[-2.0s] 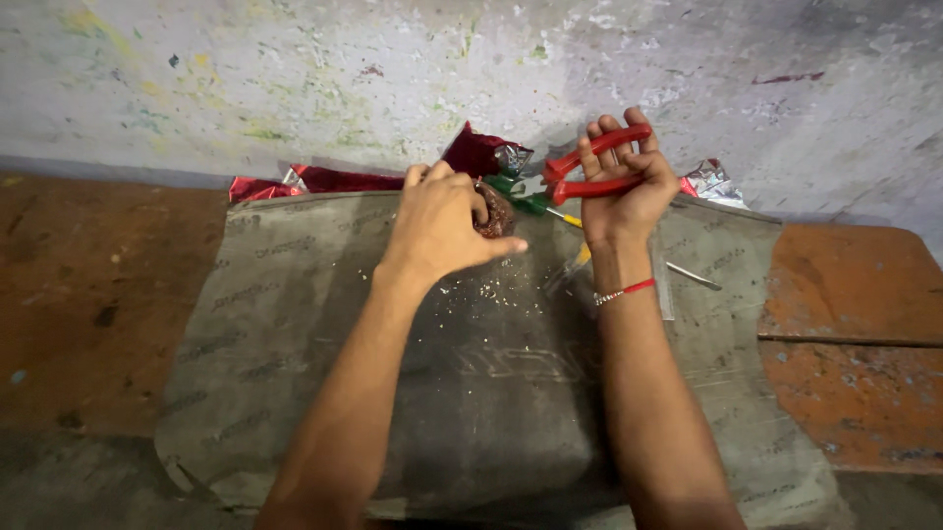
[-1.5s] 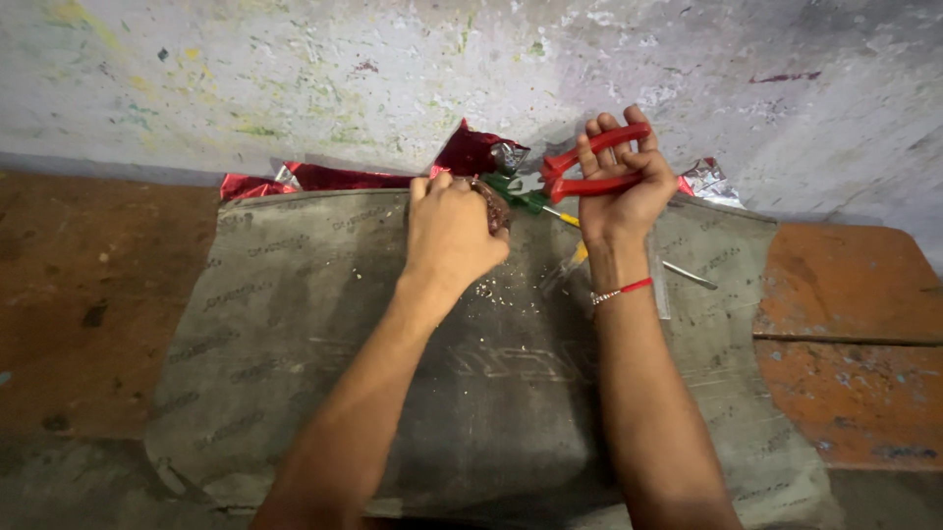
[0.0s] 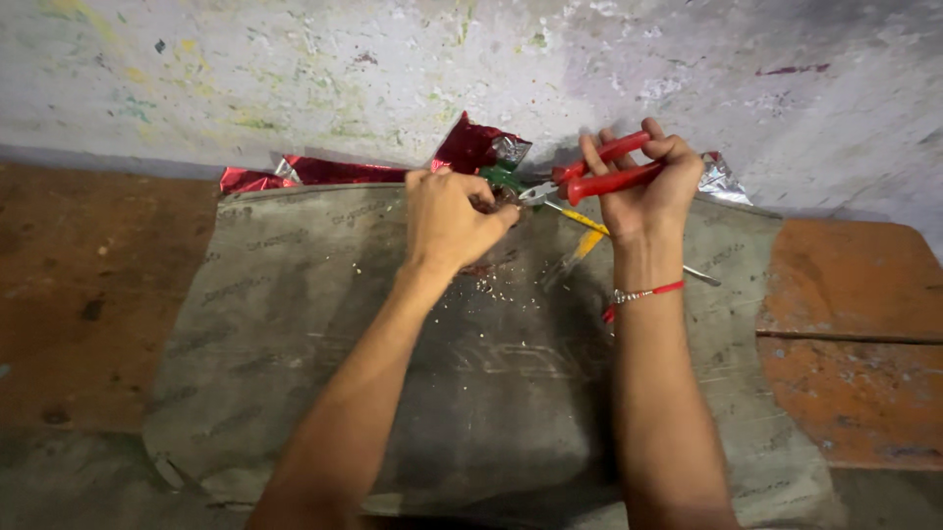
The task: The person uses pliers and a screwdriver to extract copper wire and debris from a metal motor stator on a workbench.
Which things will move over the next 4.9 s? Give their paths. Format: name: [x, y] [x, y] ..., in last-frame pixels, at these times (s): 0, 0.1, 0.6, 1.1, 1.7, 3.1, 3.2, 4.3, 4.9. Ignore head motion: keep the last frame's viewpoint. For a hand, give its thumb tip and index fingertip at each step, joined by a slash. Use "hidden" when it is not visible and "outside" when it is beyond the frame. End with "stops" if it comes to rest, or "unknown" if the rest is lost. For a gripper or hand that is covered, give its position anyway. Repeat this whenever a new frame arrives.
red-handled cutting pliers: [589, 175] [589, 176] [581, 183] [582, 188] [587, 195] [586, 190] [583, 191] [584, 206] [582, 195]
metal motor stator with copper windings: [477, 230] [476, 229] [473, 226] [475, 226] [474, 231] [473, 207] [471, 208] [475, 216] [481, 223]
left hand: [516, 211]/[491, 209] [507, 208]/[486, 206] [501, 194]/[475, 195] [507, 196]/[483, 196] [518, 215]/[492, 205] [510, 208]/[481, 211] [504, 202]/[474, 211] [515, 213]/[494, 218] [509, 253]/[494, 234]
right hand: [653, 146]/[646, 115] [652, 149]/[643, 120] [645, 150]/[635, 140] [642, 157]/[632, 151] [654, 161]/[634, 163] [654, 162]/[639, 156] [650, 161]/[637, 154] [649, 175]/[636, 172] [640, 174]/[638, 127]

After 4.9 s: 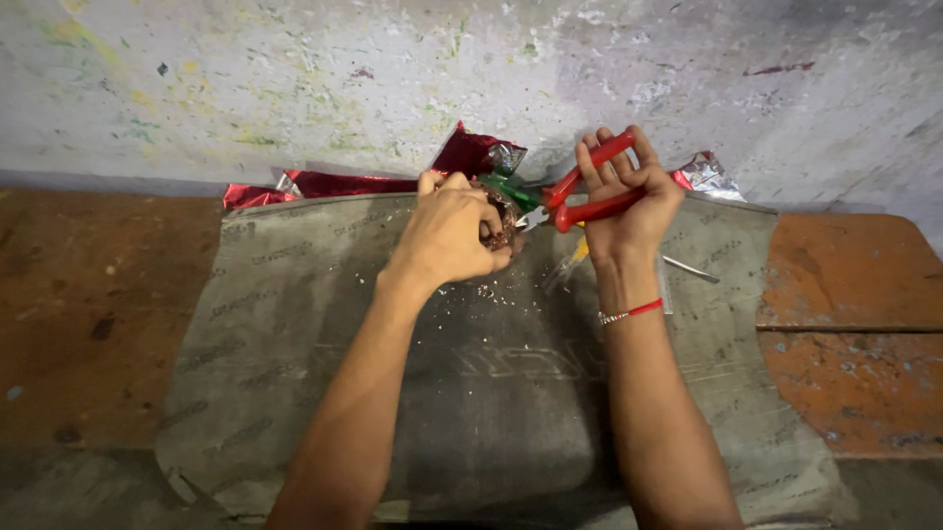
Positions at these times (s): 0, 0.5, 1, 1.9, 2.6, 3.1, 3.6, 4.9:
metal motor stator with copper windings: [477, 228] [468, 220] stops
left hand: [506, 256]/[491, 238] [498, 221]/[480, 206] [495, 208]/[476, 201] [486, 204]/[460, 203] [483, 200]/[458, 201] [485, 203]/[460, 204] stops
right hand: [634, 173]/[631, 127] [629, 182]/[629, 147] [623, 181]/[632, 151] [622, 175]/[631, 131] [632, 180]/[656, 137] [624, 183]/[648, 139] [632, 178]/[632, 149] [635, 175]/[625, 139]

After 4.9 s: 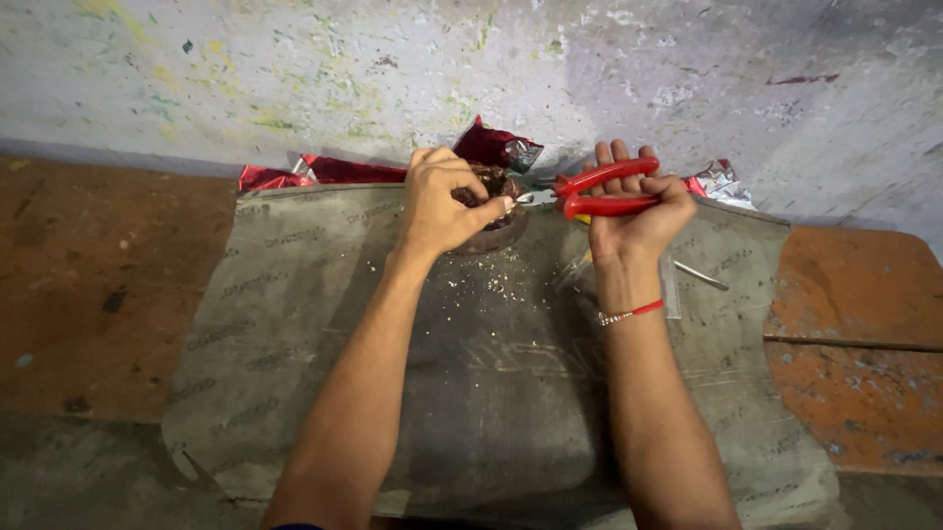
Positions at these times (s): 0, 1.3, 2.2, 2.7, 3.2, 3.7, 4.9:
right hand: [651, 180]/[641, 144] [644, 179]/[633, 143] [644, 182]/[633, 147] [646, 175]/[641, 164] [644, 170]/[635, 145] [680, 158]/[647, 172] [632, 176]/[641, 144]

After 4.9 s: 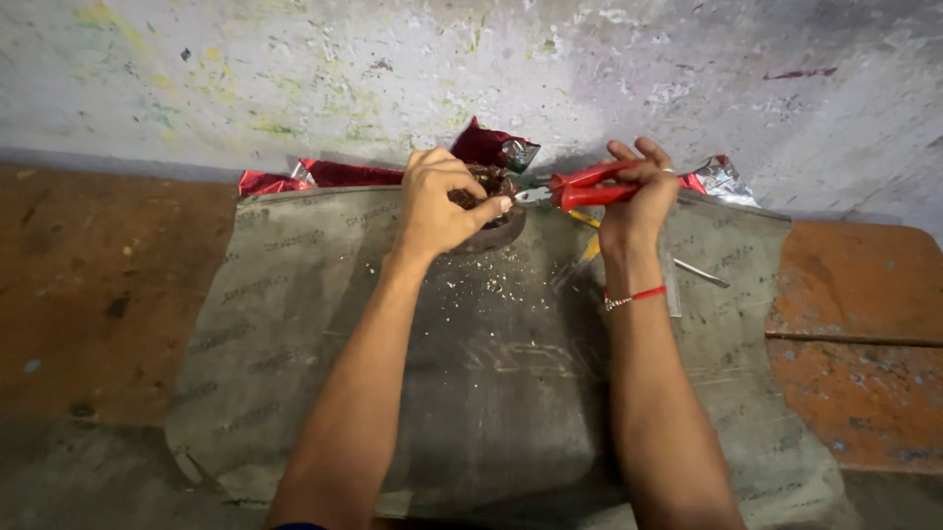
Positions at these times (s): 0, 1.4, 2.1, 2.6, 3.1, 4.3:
red-handled cutting pliers: [585, 187] [581, 190] [584, 199] [583, 183] [578, 183] [571, 171]
left hand: [506, 204]/[479, 202] [504, 196]/[481, 199] [497, 191]/[483, 200] [497, 187]/[485, 198] [489, 188]/[480, 195] [471, 173]/[466, 187]
right hand: [632, 172]/[641, 140] [641, 179]/[630, 160] [656, 181]/[642, 171] [666, 156]/[642, 159] [650, 148]/[636, 162] [629, 158]/[607, 135]

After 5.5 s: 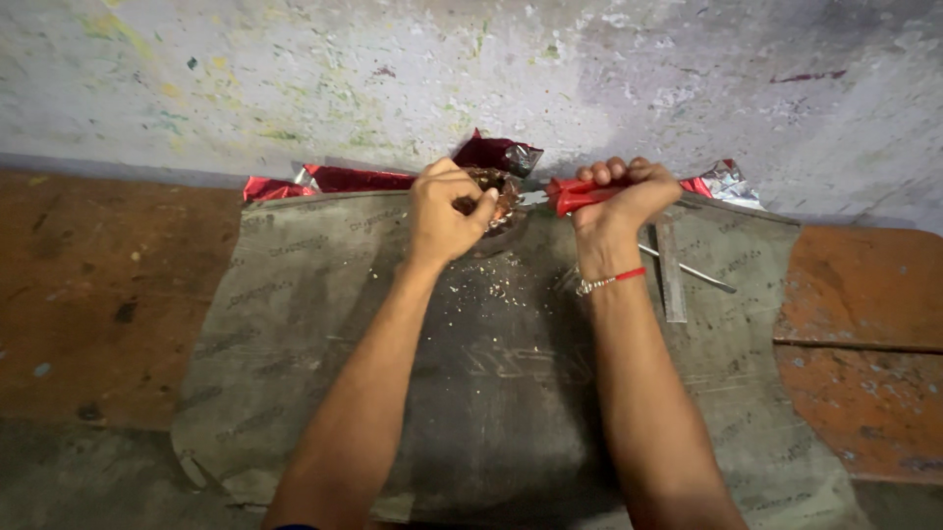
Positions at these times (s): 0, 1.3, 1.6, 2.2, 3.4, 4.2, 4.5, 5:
red-handled cutting pliers: [584, 194] [561, 202] [543, 204] [538, 204] [557, 227] [573, 221] [563, 231] [569, 230]
left hand: [492, 191]/[480, 200] [493, 202]/[486, 192] [487, 187]/[474, 183] [474, 178]/[455, 154] [400, 158]/[398, 146] [476, 207]/[469, 208] [483, 216]/[474, 215] [473, 194]/[463, 161]
right hand: [641, 163]/[635, 165] [535, 183]/[537, 181] [509, 194]/[526, 196] [502, 186]/[520, 190] [527, 213]/[522, 209] [547, 198]/[545, 190] [530, 212]/[531, 206] [533, 205]/[534, 202]

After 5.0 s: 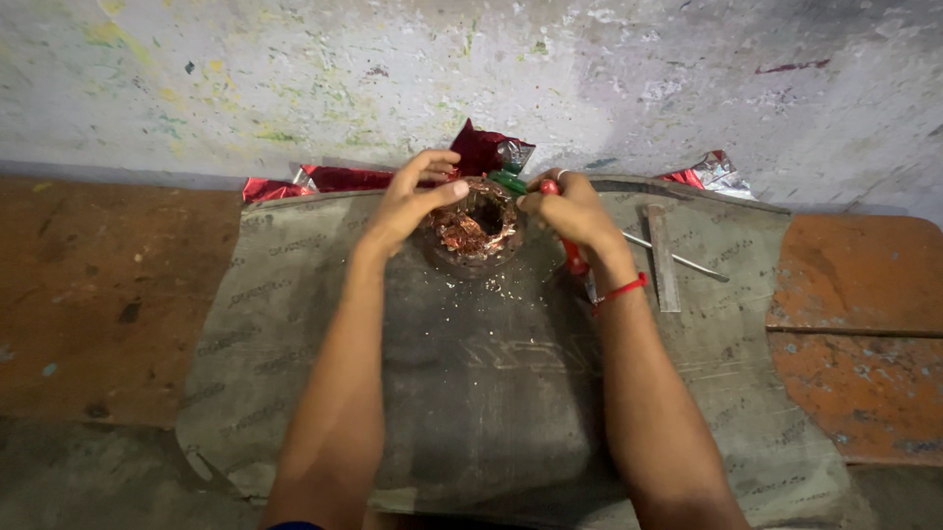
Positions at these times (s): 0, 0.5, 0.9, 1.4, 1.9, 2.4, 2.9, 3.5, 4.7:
red-handled cutting pliers: [563, 225] [556, 231] [559, 232] [587, 223] [596, 184] [579, 192] stops
metal motor stator with copper windings: [473, 227] [471, 228] [472, 227] [470, 218] [464, 214] stops
left hand: [467, 191]/[458, 158] [483, 223]/[468, 160] [440, 182]/[422, 205] [433, 177]/[427, 208] [424, 176]/[424, 194] [425, 174]/[427, 185] [424, 174]/[433, 188] stops
right hand: [526, 200]/[528, 198] [524, 204]/[524, 210] [524, 204]/[522, 214] [580, 172]/[566, 172] [651, 166]/[645, 151] [631, 174]/[618, 161] [633, 178]/[618, 169] [630, 179]/[617, 173] [626, 179]/[620, 158]

